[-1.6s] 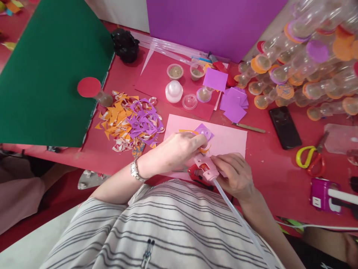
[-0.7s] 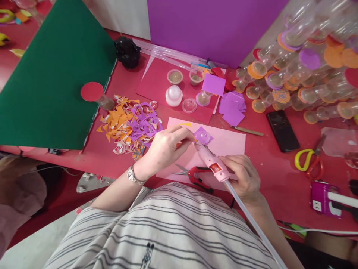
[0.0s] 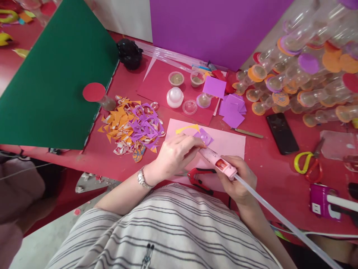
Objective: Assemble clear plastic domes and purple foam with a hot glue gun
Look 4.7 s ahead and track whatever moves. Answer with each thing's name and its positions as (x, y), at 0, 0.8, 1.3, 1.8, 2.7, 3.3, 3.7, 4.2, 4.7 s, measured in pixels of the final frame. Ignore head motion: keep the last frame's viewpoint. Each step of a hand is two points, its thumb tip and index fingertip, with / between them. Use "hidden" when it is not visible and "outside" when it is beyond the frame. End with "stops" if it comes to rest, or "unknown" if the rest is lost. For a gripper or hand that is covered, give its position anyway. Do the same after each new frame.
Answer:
pink hot glue gun: (220, 164) (219, 165) (219, 168) (220, 169) (223, 164) (232, 151) (234, 153) (231, 154) (226, 156)
thin orange foam strip: (187, 129) (204, 153) (203, 159) (204, 158) (174, 132) (121, 107) (117, 105) hidden hidden
left hand: (198, 145)/(201, 147) (200, 150)/(202, 149) (198, 153)/(200, 153) (198, 151)/(200, 155) (164, 132)/(170, 128) (114, 112)/(118, 111) (109, 114)/(112, 101) (101, 120)/(107, 119) (106, 126)/(107, 119)
right hand: (216, 167)/(219, 160) (215, 169)/(216, 163) (216, 172)/(217, 165) (219, 173)/(218, 166) (221, 170)/(224, 163) (232, 157)/(230, 159) (233, 157)/(229, 163) (230, 157)/(225, 159) (225, 159)/(223, 169)

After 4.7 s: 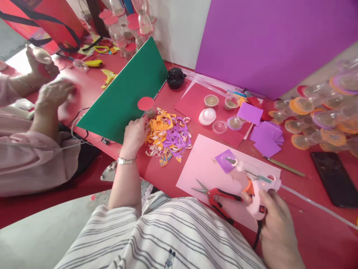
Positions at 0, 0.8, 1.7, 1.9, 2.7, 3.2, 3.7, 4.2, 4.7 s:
pink hot glue gun: (257, 182) (260, 180) (267, 186) (269, 187) (263, 185) stops
small orange foam scrap: hidden (216, 152) (247, 163) (248, 164) (247, 167) (250, 169) (252, 171) (247, 162) (250, 168)
left hand: (145, 128)/(147, 123) (210, 150)/(208, 153) (243, 169)/(245, 168) (243, 169)/(245, 169) (241, 169)/(243, 173) (249, 175)/(247, 174) (243, 177)/(250, 175) (240, 171)/(249, 170) (242, 175)/(250, 172)
right hand: (256, 186)/(251, 196) (259, 185)/(252, 191) (252, 188)/(251, 193) (254, 188)/(250, 197) (248, 188)/(251, 198) stops

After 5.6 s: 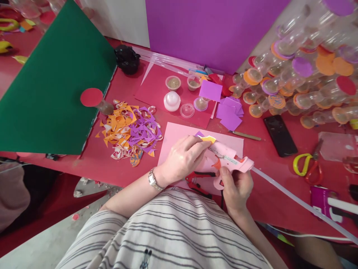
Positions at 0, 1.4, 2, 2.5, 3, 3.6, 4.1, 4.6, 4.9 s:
pink hot glue gun: (228, 159) (227, 166) (229, 169) (230, 172) (229, 178) (243, 165) (242, 162) (249, 158) (256, 161)
small orange foam scrap: (209, 139) (206, 152) (205, 159) (205, 160) (204, 164) (141, 125) (133, 121) (137, 121) hidden
left hand: (204, 148)/(212, 144) (205, 150)/(206, 149) (202, 156)/(209, 154) (206, 157)/(207, 157) (209, 160)/(205, 164) (143, 122)/(140, 128) (135, 120)/(125, 130) (140, 126)/(135, 128) (194, 148)/(194, 136)
right hand: (220, 167)/(222, 169) (219, 175)/(223, 185) (222, 177)/(226, 179) (222, 180)/(229, 177) (222, 185)/(226, 182) (235, 175)/(242, 182) (240, 170)/(240, 172) (250, 168)/(242, 165) (250, 172)/(243, 172)

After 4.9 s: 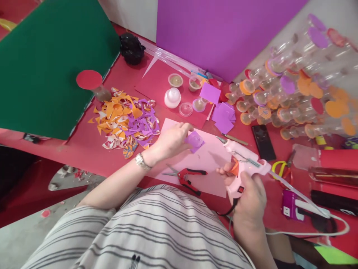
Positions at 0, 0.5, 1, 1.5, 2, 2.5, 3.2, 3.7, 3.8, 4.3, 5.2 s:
pink hot glue gun: (244, 161) (235, 161) (232, 155) (235, 161) (252, 164) (242, 169) (236, 170) (235, 169) stops
clear plastic dome: (186, 109) (186, 109) (190, 113) (195, 117) (193, 135) (192, 136) (192, 132) stops
left hand: (188, 146)/(190, 134) (197, 144)/(195, 139) (181, 115)/(187, 105) (191, 122)/(190, 116) (202, 141)/(196, 127) (199, 147)/(198, 129) (201, 142)/(198, 127) stops
right hand: (238, 170)/(232, 170) (224, 170)/(219, 171) (220, 162)/(216, 165) (224, 166)/(219, 168) (237, 172)/(237, 184) (223, 175)/(221, 173) (216, 177)/(215, 179) (218, 177)/(212, 172) (218, 177)/(212, 172) (219, 175)/(214, 175) (218, 177)/(212, 175)

